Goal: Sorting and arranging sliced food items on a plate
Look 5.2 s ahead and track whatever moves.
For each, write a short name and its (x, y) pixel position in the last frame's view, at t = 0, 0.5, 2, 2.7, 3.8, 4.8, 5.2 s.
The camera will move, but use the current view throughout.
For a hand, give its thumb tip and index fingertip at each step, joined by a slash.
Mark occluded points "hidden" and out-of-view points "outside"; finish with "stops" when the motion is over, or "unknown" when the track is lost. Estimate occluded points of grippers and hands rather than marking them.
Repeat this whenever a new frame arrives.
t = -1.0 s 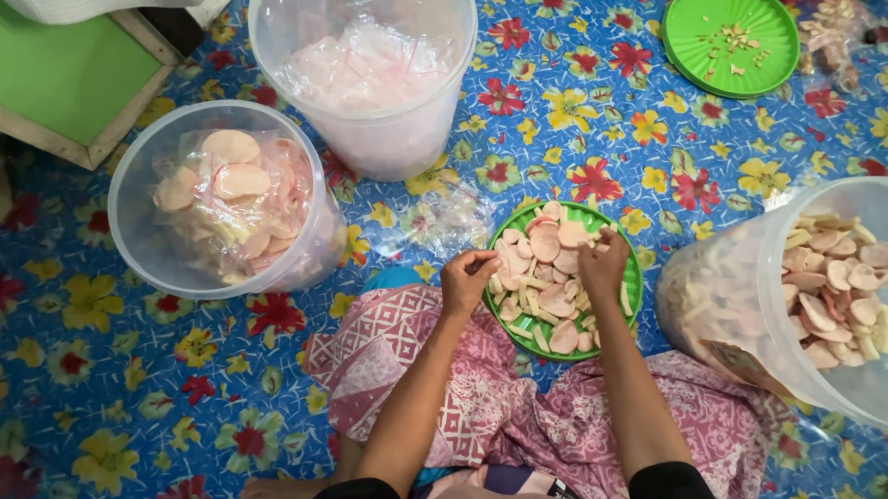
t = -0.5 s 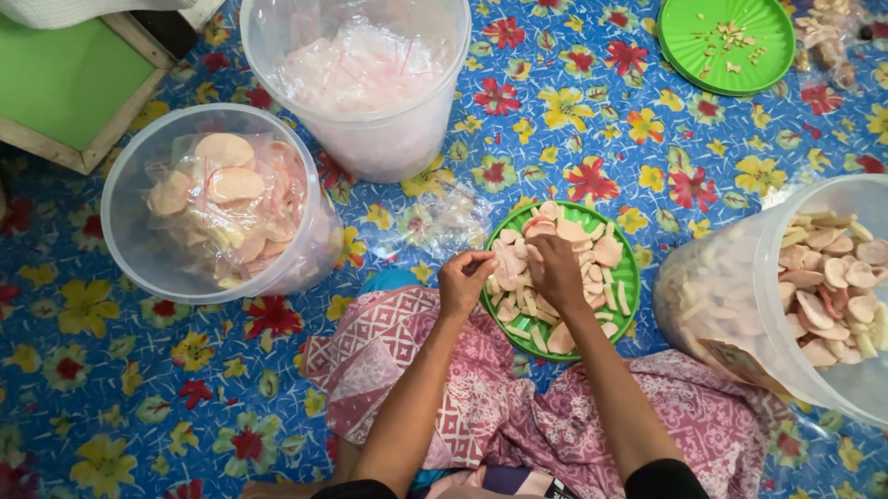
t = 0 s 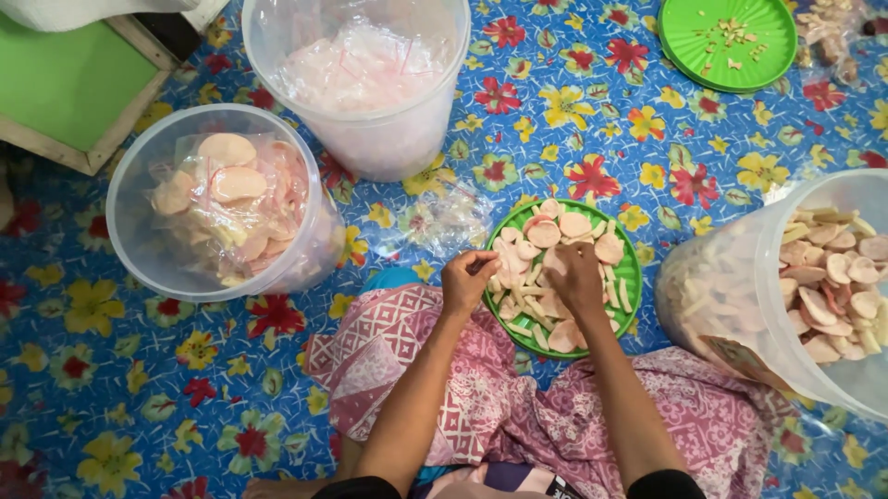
small clear plastic bag of crackers: (509, 259) (513, 258) (556, 310) (556, 309) (556, 311) (497, 260) (517, 264)
left hand: (498, 265)/(494, 256) (498, 262)/(494, 252) (535, 320)/(539, 309) (542, 324)/(548, 310) (544, 318)/(554, 293) (484, 253)/(481, 240) (503, 268)/(505, 253)
right hand: (546, 273)/(556, 250) (540, 271)/(534, 247) (565, 320)/(568, 313) (560, 320)/(561, 313) (573, 319)/(580, 315) (514, 285)/(512, 265) (527, 286)/(531, 278)

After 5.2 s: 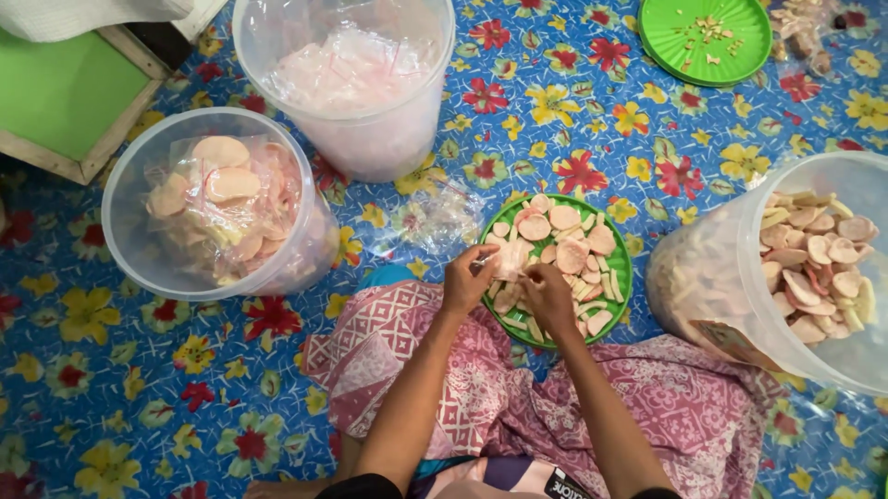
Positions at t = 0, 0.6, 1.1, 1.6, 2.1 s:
small clear plastic bag of crackers: (511, 259) (548, 300) (550, 303) (549, 296) (487, 250)
left hand: (498, 262)/(499, 248) (532, 305)/(539, 290) (539, 314)/(545, 294) (540, 306)/(547, 281) (481, 250)/(474, 230)
right hand: (522, 280)/(525, 273) (561, 313)/(565, 306) (555, 316)/(562, 302) (560, 301)/(562, 296) (518, 294)/(516, 284)

